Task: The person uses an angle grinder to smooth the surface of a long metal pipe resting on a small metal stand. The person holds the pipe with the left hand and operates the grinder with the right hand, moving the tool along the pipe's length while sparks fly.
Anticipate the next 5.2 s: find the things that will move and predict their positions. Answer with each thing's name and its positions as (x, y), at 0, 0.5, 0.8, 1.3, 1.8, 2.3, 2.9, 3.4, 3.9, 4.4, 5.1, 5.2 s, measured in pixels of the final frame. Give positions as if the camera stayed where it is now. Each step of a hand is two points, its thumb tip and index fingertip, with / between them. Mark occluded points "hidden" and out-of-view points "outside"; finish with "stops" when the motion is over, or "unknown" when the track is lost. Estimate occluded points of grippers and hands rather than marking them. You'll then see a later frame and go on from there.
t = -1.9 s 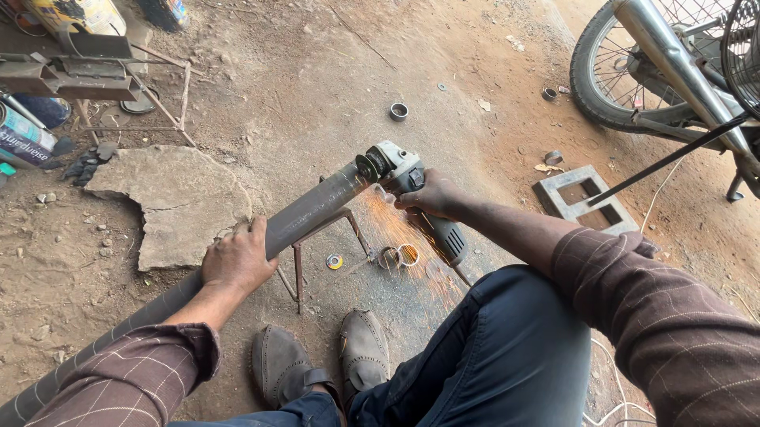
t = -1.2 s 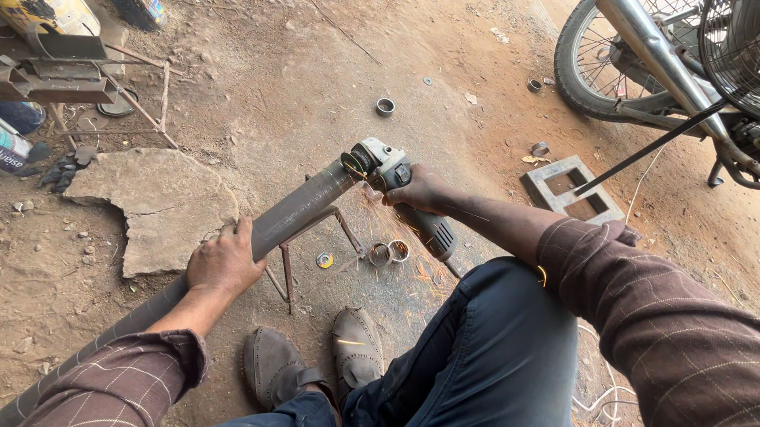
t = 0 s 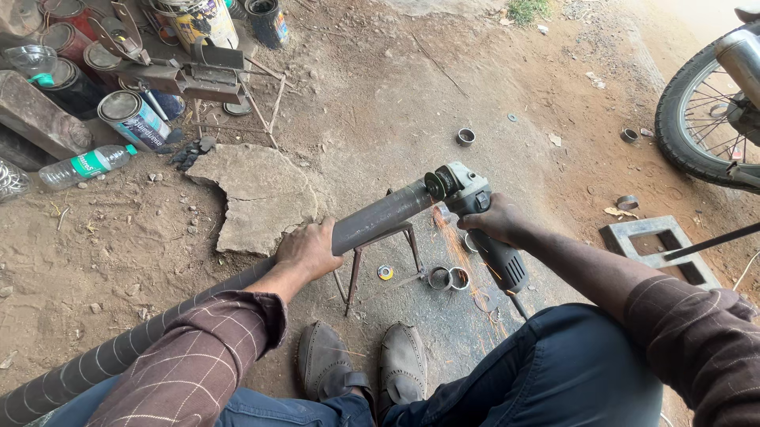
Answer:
long grey metal pipe: (342, 236) (343, 235) (340, 236) (341, 236) (344, 234) (335, 241) (339, 241) (340, 240) (343, 238) (340, 237) (316, 241) (320, 237)
left hand: (339, 259)/(329, 229) (341, 259)/(327, 227) (338, 258)/(326, 227) (337, 258)/(326, 227) (340, 259)/(327, 228) (336, 267)/(326, 235) (335, 265)/(325, 235) (338, 265)/(325, 235) (338, 264)/(327, 230) (337, 262)/(328, 232) (306, 267)/(302, 240) (310, 264)/(306, 239)

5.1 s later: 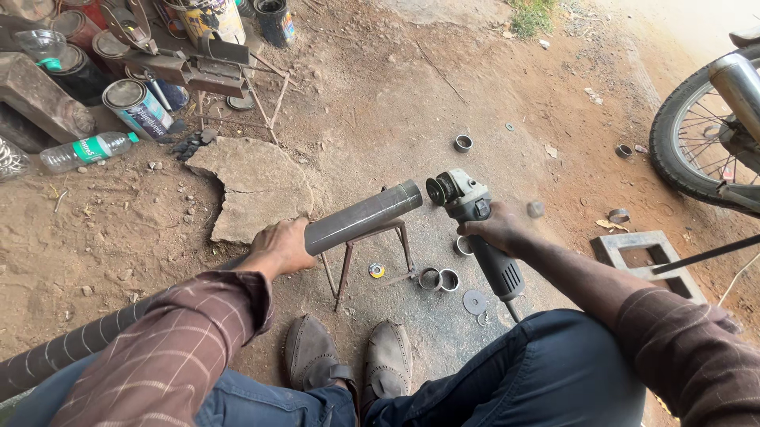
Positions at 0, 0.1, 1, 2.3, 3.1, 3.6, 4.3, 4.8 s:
long grey metal pipe: (316, 237) (319, 233) (333, 232) (335, 234) (335, 232) (334, 232) (333, 233) (341, 230)
left hand: (305, 262)/(302, 236) (309, 260)/(306, 235) (329, 261)/(321, 231) stops

